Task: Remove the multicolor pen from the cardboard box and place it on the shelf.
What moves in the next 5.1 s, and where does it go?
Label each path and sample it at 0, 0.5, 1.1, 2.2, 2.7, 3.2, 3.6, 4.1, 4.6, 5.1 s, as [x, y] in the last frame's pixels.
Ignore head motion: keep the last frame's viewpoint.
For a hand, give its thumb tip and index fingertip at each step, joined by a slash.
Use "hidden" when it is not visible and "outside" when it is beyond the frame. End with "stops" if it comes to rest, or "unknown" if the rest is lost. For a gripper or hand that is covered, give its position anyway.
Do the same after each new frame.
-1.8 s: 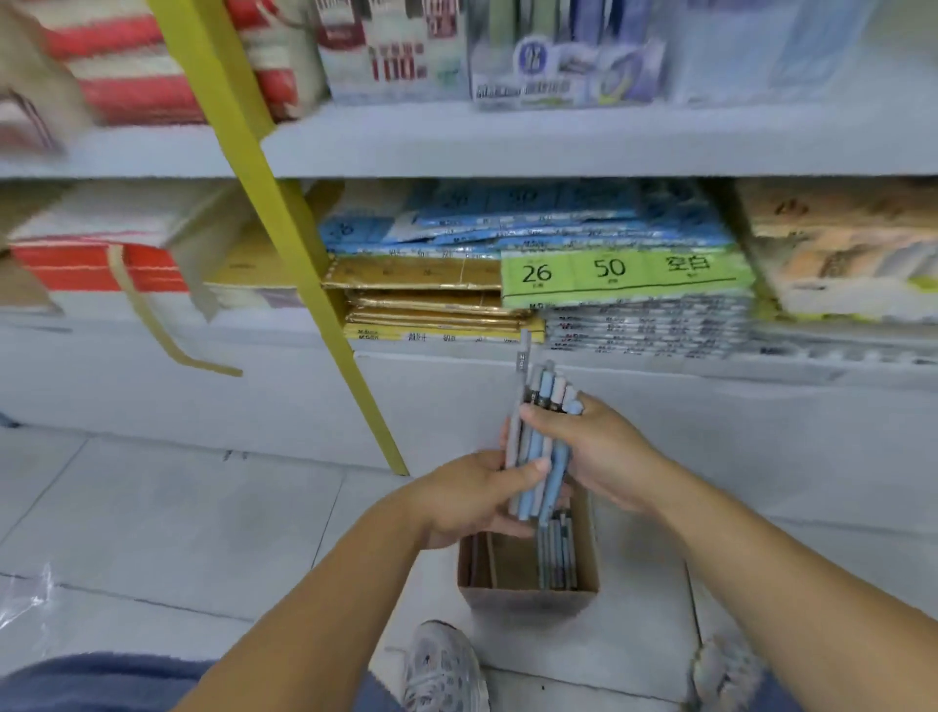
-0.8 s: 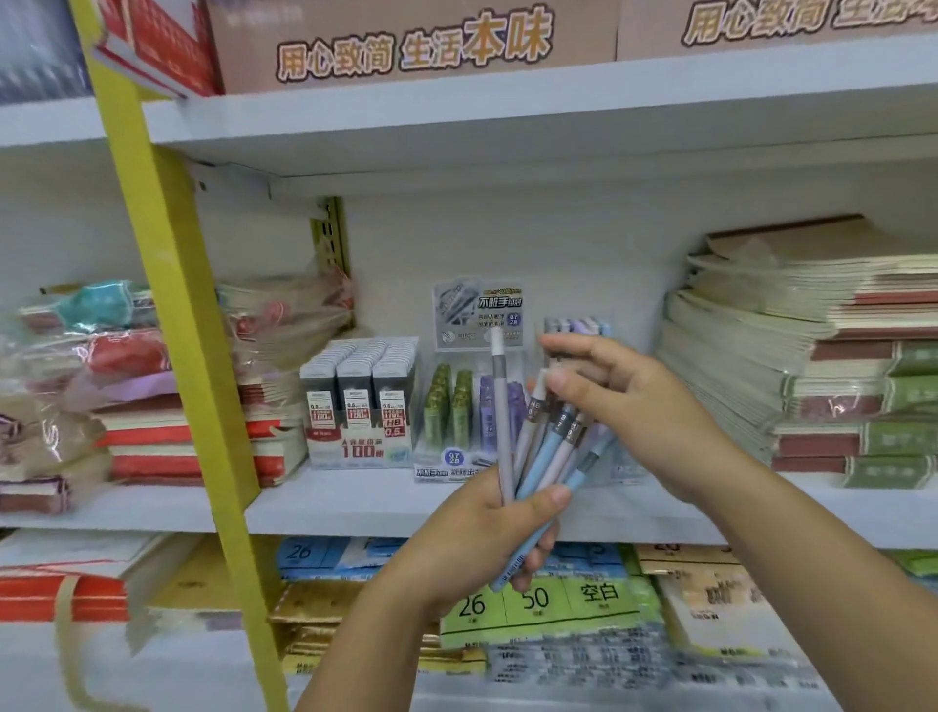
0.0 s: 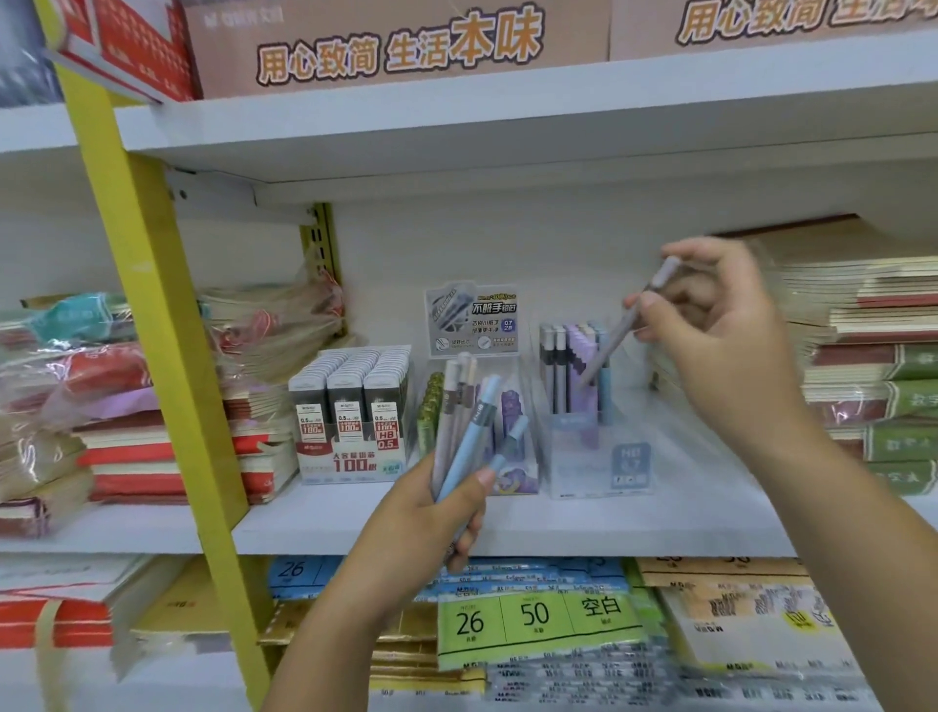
bunch of pastel pens: [462, 448] [441, 435] [448, 417] [484, 409] [485, 413] [493, 410] [492, 405] [458, 398] [462, 401] [485, 400]
gray pen: [627, 323] [559, 388] [553, 386] hidden hidden hidden hidden hidden hidden hidden
light blue pen: [494, 467] [476, 446] [481, 429] [648, 343] [625, 378] hidden hidden hidden hidden hidden
gray pen: hidden hidden hidden hidden hidden [521, 413] [576, 371] [562, 375] [561, 380] hidden
pale pink pen: hidden hidden hidden hidden hidden hidden hidden [478, 387] [484, 390] [523, 389]
light blue pen: [466, 448] [445, 428] [453, 412] [490, 407] [489, 412] [493, 407] [498, 398] [459, 394] [463, 397] [493, 396]
left hand: [495, 471]/[481, 491] [475, 452]/[477, 472] [480, 431]/[484, 445] [519, 423]/[525, 457] [517, 429]/[517, 462] [534, 426]/[543, 446] [530, 417]/[536, 434] [484, 409]/[486, 442] [488, 413]/[491, 449] [528, 415]/[530, 433]
right hand: [642, 294]/[665, 249] [561, 359]/[553, 332] [553, 341]/[549, 327] [655, 303]/[661, 277] [616, 348]/[631, 327] [597, 335]/[586, 327] [591, 325]/[610, 290] [561, 349]/[558, 324] [559, 342]/[562, 324] [537, 343]/[530, 309]

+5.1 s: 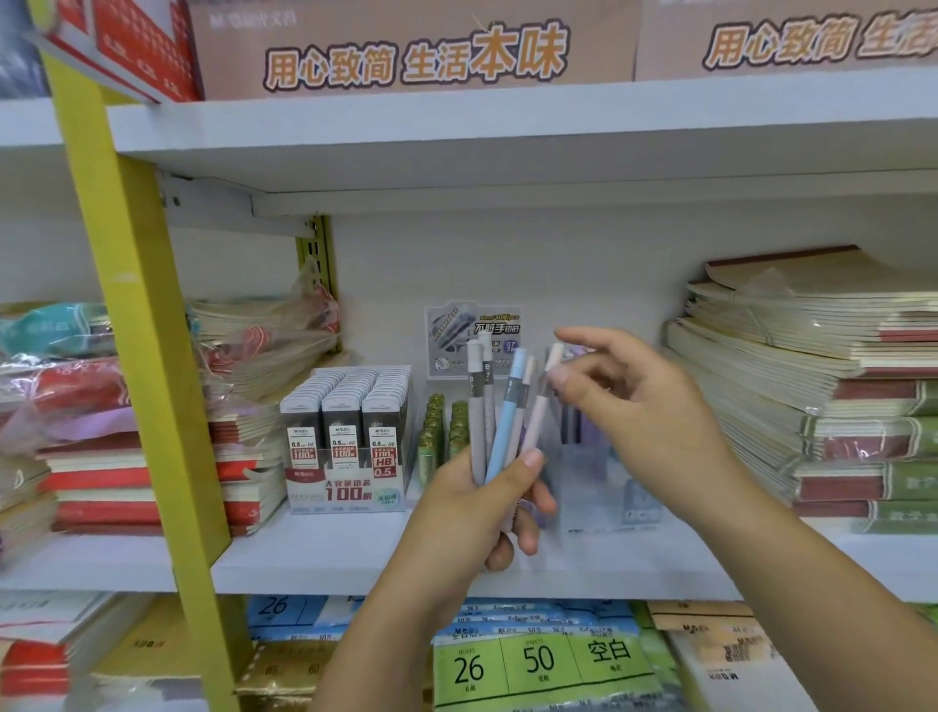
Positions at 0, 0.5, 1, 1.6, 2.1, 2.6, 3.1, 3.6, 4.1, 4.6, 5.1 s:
bunch of pastel pens: [495, 429] [493, 422] [494, 428] [512, 431] [513, 427] [503, 431] [512, 428] [545, 432] [516, 427] [508, 429] [518, 426]
pale pink pen: [536, 418] [676, 349] [629, 406] [621, 410] hidden hidden hidden hidden hidden hidden hidden
pale pink pen: hidden [513, 422] [521, 429] [545, 431] [622, 382] [639, 407] [626, 419] [622, 419] stops
light blue pen: [504, 424] [497, 419] [499, 426] [515, 429] [535, 424] [526, 429] [540, 425] [578, 430] [666, 381] [645, 406] [633, 415]
gray pen: hidden hidden hidden hidden hidden hidden hidden [551, 420] [531, 417] [525, 419] [544, 414]
gray pen: hidden hidden hidden hidden hidden hidden hidden [524, 429] [503, 423] stops
left hand: [544, 447]/[542, 465] [527, 433]/[522, 469] [525, 441]/[520, 484] [542, 447]/[540, 472] [562, 447]/[558, 469] [534, 451]/[532, 473] [541, 450]/[562, 465] [578, 457]/[601, 454] [536, 438]/[569, 457] [527, 439]/[559, 453] [545, 441]/[574, 442]
right hand: [552, 369]/[546, 333] [698, 301]/[720, 263] [617, 378]/[636, 344] [626, 382]/[611, 342] [650, 334]/[654, 300] [635, 376]/[628, 348] [621, 387]/[619, 365] [578, 389]/[578, 347] [656, 355]/[665, 317] [626, 382]/[642, 344] [632, 354]/[618, 334]

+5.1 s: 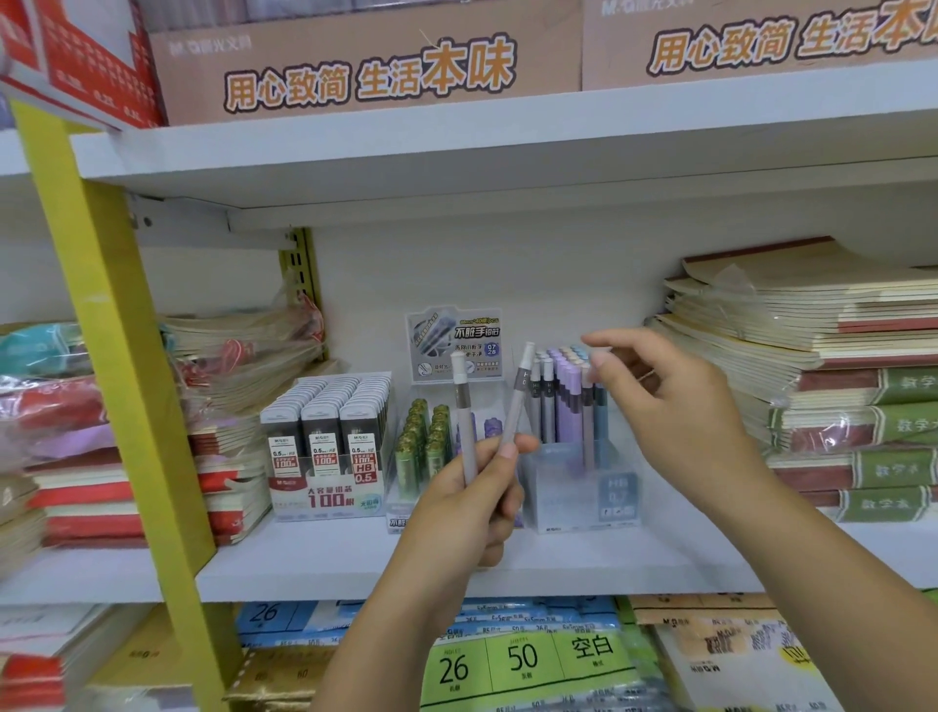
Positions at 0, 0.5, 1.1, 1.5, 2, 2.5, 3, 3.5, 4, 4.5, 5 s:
gray pen: [511, 415] [561, 368] [547, 399] [542, 403] hidden hidden hidden hidden hidden hidden hidden
gray pen: [466, 426] [448, 426] [458, 421] [457, 421] [495, 411] [574, 382] [549, 407] hidden hidden hidden hidden
left hand: [512, 442]/[542, 443] [477, 445]/[497, 452] [458, 441]/[485, 465] [455, 439]/[487, 450] [490, 435]/[518, 438] [541, 477]/[521, 413] [545, 487]/[536, 424] [538, 497]/[529, 434] outside outside outside
right hand: [596, 354]/[581, 335] [574, 333]/[578, 295] [546, 375]/[538, 341] [539, 378]/[537, 348] [524, 358]/[514, 323] [578, 344]/[603, 319] [543, 385]/[556, 360] [563, 394]/[556, 345] outside outside outside

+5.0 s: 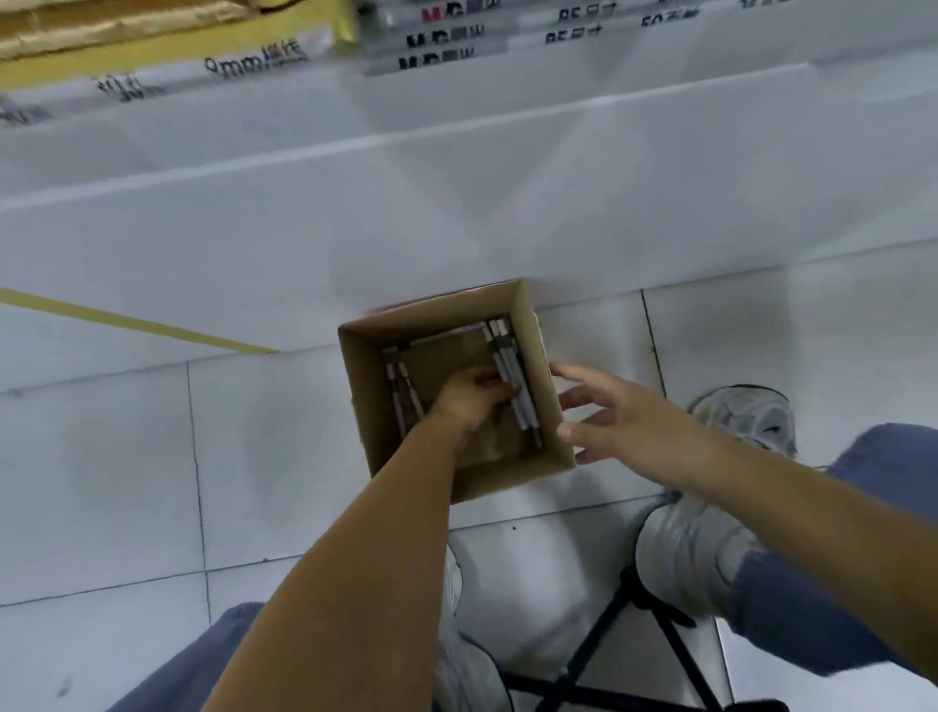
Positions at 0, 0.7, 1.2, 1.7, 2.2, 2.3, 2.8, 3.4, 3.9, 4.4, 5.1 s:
bunch of pastel pens: [513, 382] [510, 389] [433, 390] hidden hidden hidden hidden hidden hidden hidden hidden
left hand: [520, 389]/[519, 380] [525, 386]/[534, 392] [471, 369]/[483, 380] unknown
right hand: [555, 424]/[546, 363] [547, 423]/[546, 362] [549, 349]/[531, 356] unknown

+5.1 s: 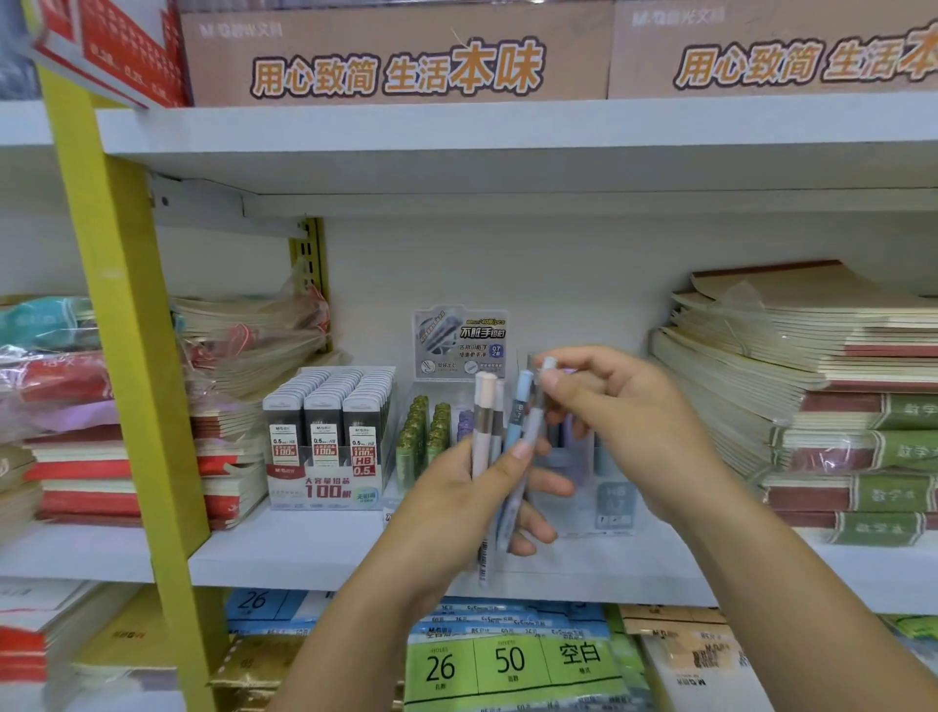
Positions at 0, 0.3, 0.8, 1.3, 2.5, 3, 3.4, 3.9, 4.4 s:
bunch of pastel pens: [494, 452] [464, 450] [455, 452] [462, 451] [482, 453] [492, 457] [460, 450] [469, 457] [485, 441]
gray pen: [528, 445] [576, 387] [563, 415] [556, 413] hidden hidden hidden hidden hidden
light blue pen: [511, 440] [482, 433] [475, 443] [490, 445] [614, 425] hidden hidden hidden hidden
gray pen: hidden hidden [463, 447] [471, 444] [503, 447] [530, 462] [599, 389] [574, 418] [563, 426]
gray pen: hidden hidden hidden hidden hidden [500, 452] [489, 451] [478, 451] [495, 437]
pale pink pen: [481, 443] [450, 447] [436, 451] [441, 448] [470, 451] [485, 453] [456, 450] [462, 457] [476, 445]
left hand: [526, 444]/[544, 444] [483, 427]/[509, 440] [475, 443]/[505, 433] [498, 442]/[513, 444] [509, 453]/[516, 473] [537, 456]/[563, 457] [486, 435]/[496, 459] [489, 455]/[488, 474] [494, 435]/[527, 451]
right hand: [547, 365]/[538, 355] [589, 346]/[590, 334] [560, 375]/[564, 359] [562, 369]/[554, 353] [604, 394]/[610, 371] [553, 395]/[545, 368] [617, 351]/[620, 326] [576, 385]/[576, 366] [570, 397]/[562, 377]

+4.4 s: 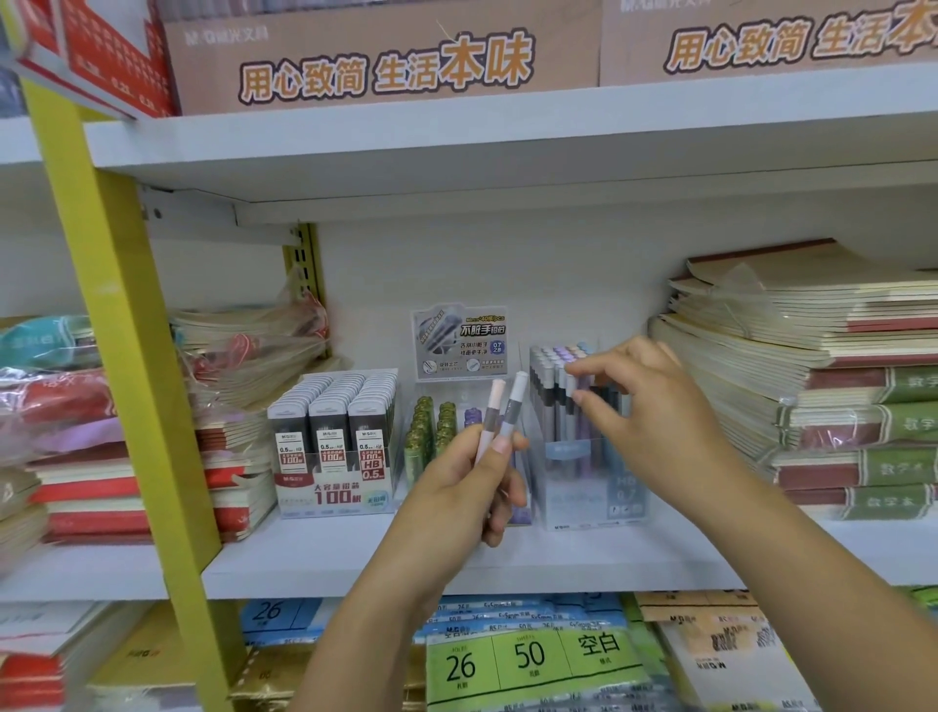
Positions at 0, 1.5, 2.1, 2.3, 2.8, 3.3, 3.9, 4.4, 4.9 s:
gray pen: [504, 433] [589, 406] [587, 413] [578, 422] hidden hidden hidden hidden hidden
pale pink pen: [485, 442] [490, 434] [493, 434] [495, 433] [537, 420] [644, 373] [615, 415] [605, 427] [609, 443]
left hand: [502, 430]/[536, 445] [494, 425]/[530, 440] [496, 427]/[531, 439] [497, 426]/[532, 438] [532, 429]/[569, 430] [566, 466]/[566, 413] [561, 472]/[564, 421] [559, 469]/[567, 419] [486, 660]/[501, 620]
right hand: [576, 389]/[566, 369] [584, 368]/[597, 344] [588, 368]/[577, 353] [584, 383]/[565, 361] [556, 381]/[540, 343] [661, 327]/[672, 298] [619, 377]/[609, 356] [604, 392]/[603, 370] [648, 517]/[633, 491]

